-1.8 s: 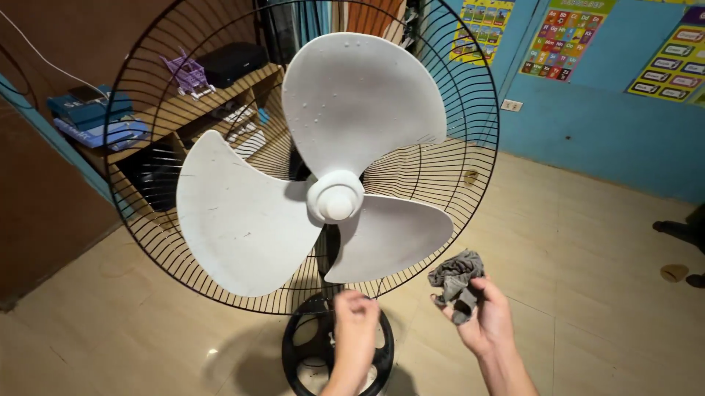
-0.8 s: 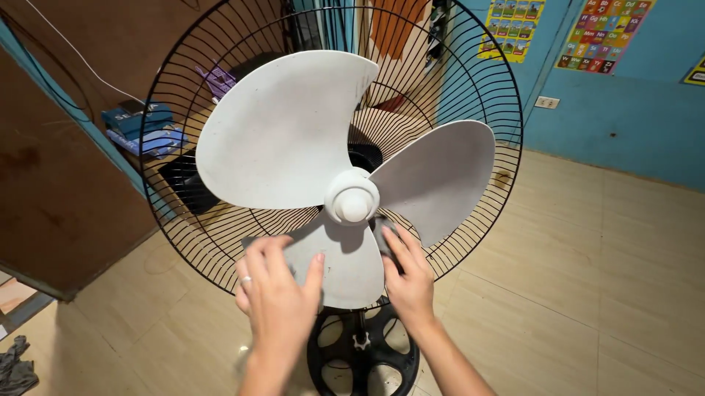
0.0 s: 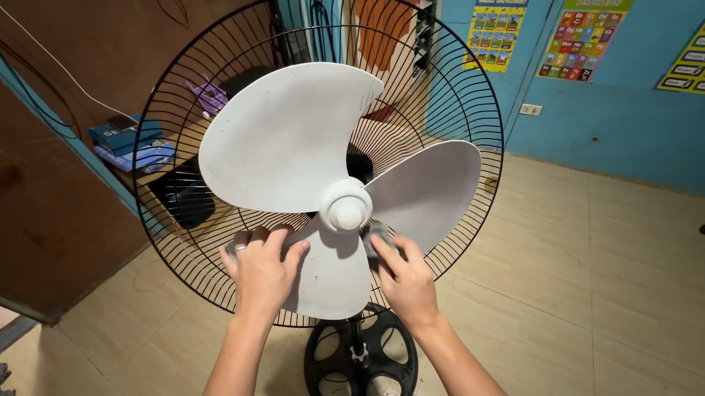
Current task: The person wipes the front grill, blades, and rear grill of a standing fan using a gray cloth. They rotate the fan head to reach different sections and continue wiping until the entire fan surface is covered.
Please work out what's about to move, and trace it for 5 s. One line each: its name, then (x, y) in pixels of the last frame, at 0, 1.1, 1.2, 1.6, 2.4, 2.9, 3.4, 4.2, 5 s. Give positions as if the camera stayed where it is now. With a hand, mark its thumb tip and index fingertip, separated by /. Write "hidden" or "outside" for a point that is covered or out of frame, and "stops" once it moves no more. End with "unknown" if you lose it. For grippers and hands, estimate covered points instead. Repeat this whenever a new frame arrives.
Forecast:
gray cloth: (381, 240) (377, 260) (377, 267) (365, 248) (372, 241) (368, 235) (389, 282) (407, 283) (481, 196)
left hand: (305, 245)/(287, 235) (305, 248)/(288, 236) (305, 247)/(288, 235) (304, 247)/(288, 234) (303, 243)/(286, 233) (300, 244)/(282, 231) (297, 245)/(278, 239) (305, 248)/(280, 241) (307, 253)/(279, 251)
right hand: (382, 261)/(375, 240) (386, 282)/(375, 257) (387, 287)/(376, 260) (363, 273)/(360, 261) (379, 264)/(376, 245) (369, 261)/(364, 240) (406, 303)/(389, 282) (415, 309)/(406, 291) (475, 219)/(470, 194)

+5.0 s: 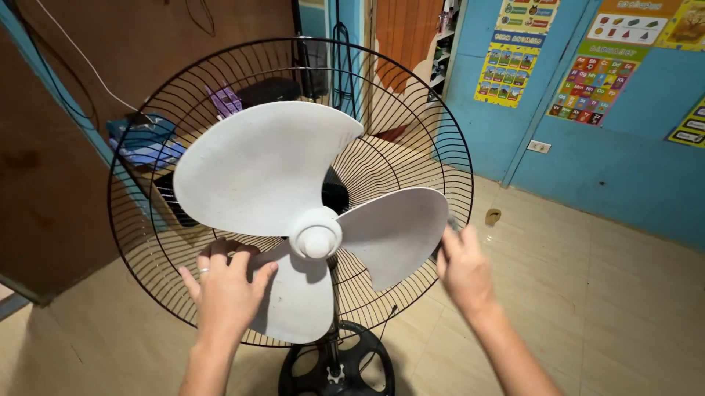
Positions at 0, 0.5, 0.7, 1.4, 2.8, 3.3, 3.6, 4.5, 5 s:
gray cloth: (451, 229) (453, 256) (503, 221) (469, 258) (458, 182) (497, 161) (507, 120) (387, 74) (363, 76)
standing fan with white blades: (315, 234) (314, 227) (314, 227) (314, 227) (332, 215) (405, 195) (405, 195) (379, 185) (361, 188)
left hand: (274, 267)/(248, 262) (323, 275)/(298, 252) (411, 260)/(401, 243) (474, 283)/(463, 257) (495, 226)/(469, 194) (531, 213)/(504, 168) (497, 141)/(499, 103) (423, 145)/(431, 119) (355, 76)/(347, 57)
right hand: (443, 250)/(440, 226) (470, 258)/(466, 241) (516, 219)/(521, 195) (488, 200)/(489, 173) (476, 184)/(451, 200) (517, 183)/(513, 138) (515, 126)/(516, 89) (400, 77)/(376, 55) (374, 69)/(362, 47)

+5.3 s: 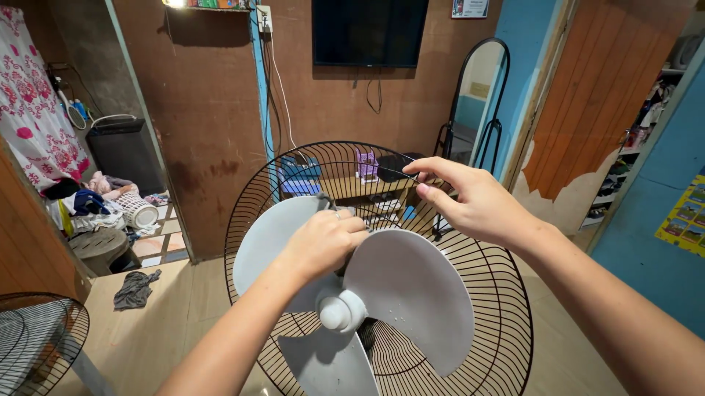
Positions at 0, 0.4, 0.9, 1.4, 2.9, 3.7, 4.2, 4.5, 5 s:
gray cloth: (329, 206) (368, 192) (367, 213) (328, 217) (405, 200) (384, 222) (398, 291) (404, 255) (409, 280)
standing fan with white blades: (343, 310) (332, 312) (337, 310) (335, 311) (325, 308) (316, 307) (329, 315) (326, 313) (322, 316)
left hand: (355, 241)/(363, 237) (352, 185)/(361, 176) (352, 201)/(360, 191) (351, 248)/(366, 247) (407, 225)/(388, 190) (395, 316)/(403, 311) (416, 354)/(423, 351) (415, 365)/(422, 362) (416, 371)/(423, 369)
right hand: (422, 189)/(411, 171) (427, 179)/(417, 157) (426, 177)/(415, 167) (429, 178)/(418, 166) (425, 214)/(420, 191) (401, 235)/(399, 227) (425, 338)/(417, 318) (432, 271)/(420, 252) (456, 300)/(450, 284)

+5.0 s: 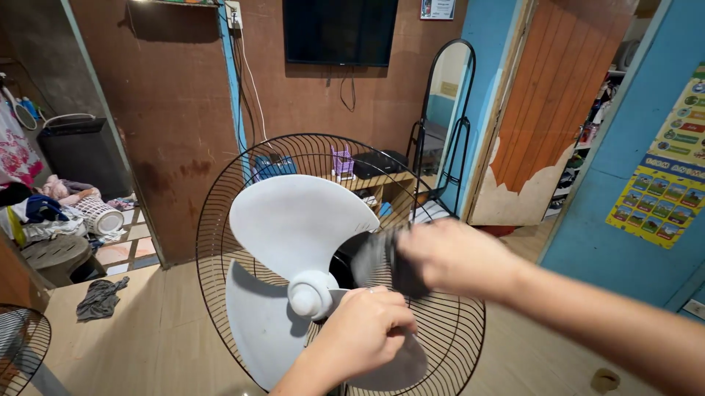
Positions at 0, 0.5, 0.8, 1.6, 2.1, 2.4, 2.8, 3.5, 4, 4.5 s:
gray cloth: (391, 259) (399, 239) (404, 227) (405, 243) (405, 264) (393, 298) (398, 258) (406, 228) (398, 299) (424, 328)
left hand: (401, 336)/(407, 333) (406, 346)/(414, 341) (403, 348)/(410, 345) (406, 354)/(414, 352) (403, 355)/(410, 356) (404, 356)/(408, 355) (401, 356)/(408, 356) (397, 358)/(407, 357) (401, 360)/(410, 360) (407, 380)/(408, 378)
right hand: (434, 274)/(428, 260) (410, 353)/(396, 342) (443, 255)/(439, 246) (449, 269)/(445, 258) (452, 272)/(451, 266) (430, 342)/(432, 337) (436, 270)/(431, 258) (439, 249)/(428, 237) (433, 316)/(437, 309) (446, 332)/(444, 331)

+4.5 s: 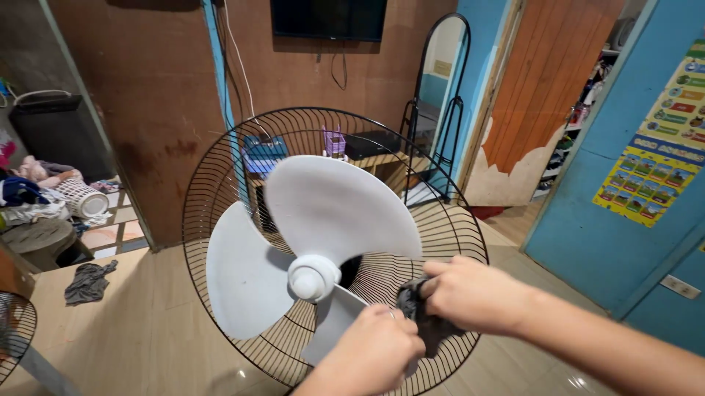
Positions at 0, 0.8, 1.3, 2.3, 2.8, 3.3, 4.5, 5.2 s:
gray cloth: (424, 314) (402, 170) (349, 169) (299, 158) (327, 178) (332, 196) (313, 198) (346, 176)
standing fan with white blades: (313, 277) (319, 280) (311, 280) (306, 267) (287, 262) (294, 264) (286, 262) (294, 263)
left hand: (406, 366)/(407, 364) (359, 252)/(356, 240) (349, 207)/(331, 175) (280, 196)/(280, 173) (267, 194)/(264, 182) (267, 192)/(262, 189) stops
right hand: (446, 318)/(444, 317) (453, 143)/(430, 127) (398, 154)/(375, 139) (325, 150)/(305, 133) (359, 207)/(344, 211) (375, 227)/(374, 222) (360, 213)/(354, 213) (386, 169)/(369, 155)

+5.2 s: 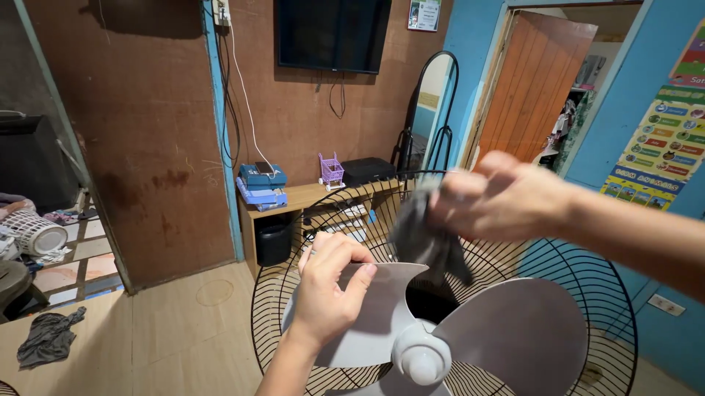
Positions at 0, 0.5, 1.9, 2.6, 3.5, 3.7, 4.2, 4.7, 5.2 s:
gray cloth: (427, 231) (370, 218) (318, 217) (309, 282) (297, 321) (290, 340) (310, 371) (339, 379) (325, 339)
standing fan with white blades: (421, 354) (411, 356) (431, 336) (399, 338) (396, 355) (395, 363) (399, 357) (399, 357) (408, 355)
left hand: (371, 269)/(365, 267) (378, 266)/(371, 265) (315, 230)/(307, 210) (309, 301)/(322, 289) (279, 353)/(305, 347) (277, 351)/(303, 323) (316, 364)/(322, 349) (286, 354)/(286, 318) (320, 298)/(313, 281)
right hand: (480, 226)/(453, 209) (415, 237)/(388, 216) (402, 243)/(381, 209) (401, 241)/(396, 232) (404, 241)/(402, 237) (404, 253)/(398, 235) outside/(323, 364) (337, 387)/(346, 373) (303, 350)/(318, 317)

